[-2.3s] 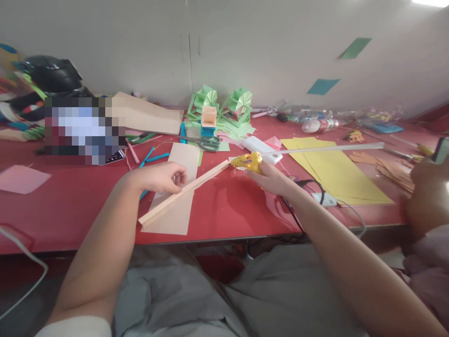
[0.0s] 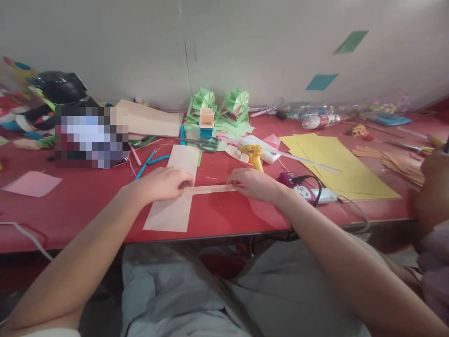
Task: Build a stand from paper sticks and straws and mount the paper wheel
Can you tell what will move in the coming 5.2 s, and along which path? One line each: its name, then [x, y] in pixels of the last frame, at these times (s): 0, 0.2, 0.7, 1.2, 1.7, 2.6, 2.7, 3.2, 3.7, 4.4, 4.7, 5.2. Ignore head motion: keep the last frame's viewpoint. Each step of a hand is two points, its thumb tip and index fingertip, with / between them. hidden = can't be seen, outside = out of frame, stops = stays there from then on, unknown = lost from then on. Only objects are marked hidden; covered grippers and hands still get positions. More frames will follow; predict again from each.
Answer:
folded peach paper stick: [201, 190] [201, 190] [202, 188] [207, 184] [206, 184] [207, 184] [207, 184] [207, 185] [207, 185] [208, 185] [209, 184] [212, 183]
peach paper sheet: [173, 200] [173, 200] [173, 200] [173, 200] [173, 200] [173, 200] [173, 200] [173, 200] [173, 200] [173, 200] [171, 182] [156, 174]
left hand: [180, 188]/[188, 191] [175, 189]/[181, 192] [169, 188]/[175, 191] [175, 184]/[178, 189] [190, 200]/[194, 182] [209, 198]/[208, 184] [207, 199]/[208, 185] [191, 201]/[190, 186] [182, 204]/[184, 185] [182, 204]/[181, 187] [165, 204]/[156, 189] [135, 192]/[131, 186]
right hand: [235, 184]/[228, 186] [235, 184]/[229, 187] [236, 184]/[230, 188] [246, 182]/[237, 188] [239, 193]/[230, 182] [216, 197]/[215, 184] [217, 196]/[215, 184] [237, 193]/[234, 183] [238, 192]/[237, 184] [223, 193]/[218, 184] [225, 192]/[222, 186] [225, 193]/[225, 188]

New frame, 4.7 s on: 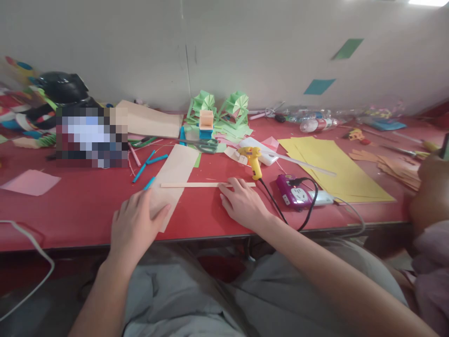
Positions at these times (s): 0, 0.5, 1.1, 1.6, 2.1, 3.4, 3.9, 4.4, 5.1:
peach paper sheet: [170, 183] [155, 174] [210, 156] [214, 170] hidden [207, 203] stops
left hand: [164, 205]/[155, 189] [135, 193]/[131, 186] [165, 179]/[163, 173] [196, 164]/[190, 157] [200, 148]/[202, 142] [189, 188]/[191, 190] [195, 187]/[199, 192] [171, 194]/[186, 192] [167, 196]/[182, 192]
right hand: [223, 194]/[221, 187] [224, 194]/[224, 190] [218, 191]/[217, 175] [228, 165]/[226, 163] unknown

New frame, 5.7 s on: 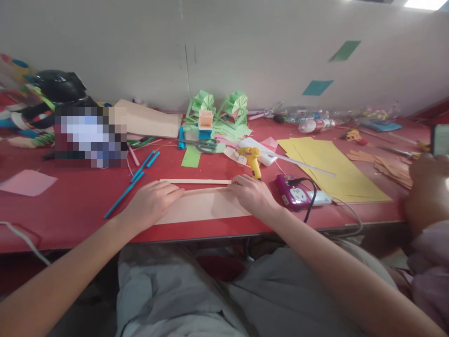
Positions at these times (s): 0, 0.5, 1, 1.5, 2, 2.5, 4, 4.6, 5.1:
peach paper sheet: [205, 205] [207, 203] [208, 203] [206, 204] [229, 242] [217, 220] [214, 222] [212, 223] [209, 223]
left hand: [169, 195]/[183, 193] [180, 193]/[191, 187] [183, 192]/[191, 193] [174, 195]/[185, 195] [219, 181]/[222, 179] [220, 170]/[218, 171] [223, 161]/[216, 168] stops
right hand: [237, 187]/[231, 190] [237, 188]/[233, 193] [235, 186]/[232, 190] [238, 193]/[229, 194] [233, 171]/[224, 177] [226, 166]/[235, 147] [227, 160]/[228, 168] [225, 162]/[224, 164] [225, 162]/[223, 164]

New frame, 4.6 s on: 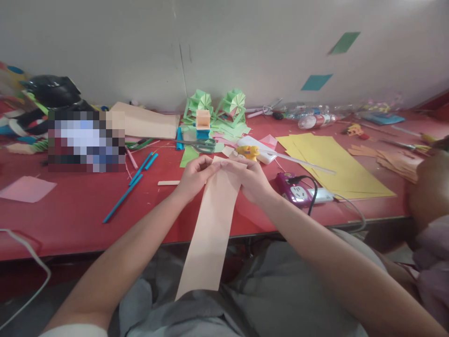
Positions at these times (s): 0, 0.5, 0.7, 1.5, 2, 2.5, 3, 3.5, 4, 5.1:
peach paper sheet: [212, 225] [208, 225] [204, 227] [201, 230] [203, 230] [207, 233] [204, 223] [206, 224] [215, 223] [210, 191]
left hand: [222, 163]/[214, 170] [222, 163]/[213, 171] [225, 166]/[212, 173] [222, 164]/[216, 172] [222, 164]/[217, 172] [225, 168]/[220, 178] [225, 170]/[223, 178] [224, 177]/[219, 182] [219, 189]/[216, 192] [179, 205]/[174, 210]
right hand: [223, 162]/[222, 165] [223, 163]/[221, 164] [221, 162]/[220, 166] [219, 163]/[220, 171] [218, 168]/[218, 172] [224, 162]/[225, 169] [228, 158]/[229, 167] [229, 158]/[230, 165] [228, 157]/[229, 166] [249, 130]/[249, 142]

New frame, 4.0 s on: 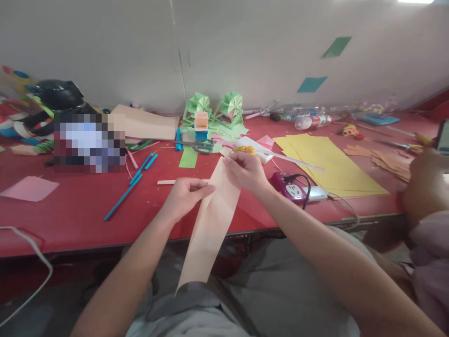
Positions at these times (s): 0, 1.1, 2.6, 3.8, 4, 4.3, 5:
peach paper sheet: [213, 220] [207, 189] [207, 204] [203, 205] [203, 204] stops
left hand: [216, 187]/[214, 190] [177, 203]/[173, 207] [167, 190]/[168, 193] [190, 190]/[193, 195] [178, 193]/[185, 196] [168, 196]/[179, 197] [166, 202]/[185, 193]
right hand: [225, 157]/[226, 165] [244, 130]/[244, 142] [231, 186]/[231, 190] [215, 189]/[214, 192] [226, 189]/[223, 194] [237, 190]/[231, 194] [238, 196]/[233, 194]

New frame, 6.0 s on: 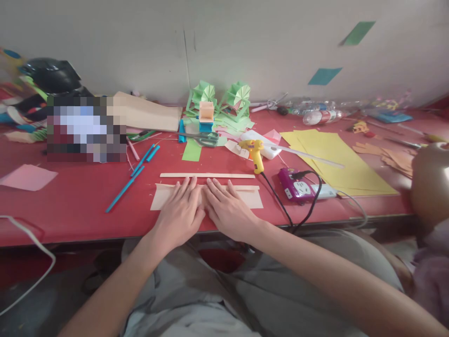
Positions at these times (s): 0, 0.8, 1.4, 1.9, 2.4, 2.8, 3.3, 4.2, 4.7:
left hand: [199, 205]/[201, 186] [190, 208]/[194, 187] [171, 204]/[182, 189] [179, 184]/[185, 184] [170, 191]/[178, 196] [167, 191]/[180, 195] [184, 210]/[195, 195] [184, 212]/[181, 187] [165, 203]/[176, 191]
right hand: [207, 206]/[202, 189] [234, 205]/[228, 186] [247, 194]/[239, 190] [244, 184]/[241, 187] [250, 188]/[243, 191] [250, 189]/[243, 192] [242, 200]/[234, 191] [228, 210]/[232, 186] [247, 197]/[241, 191]

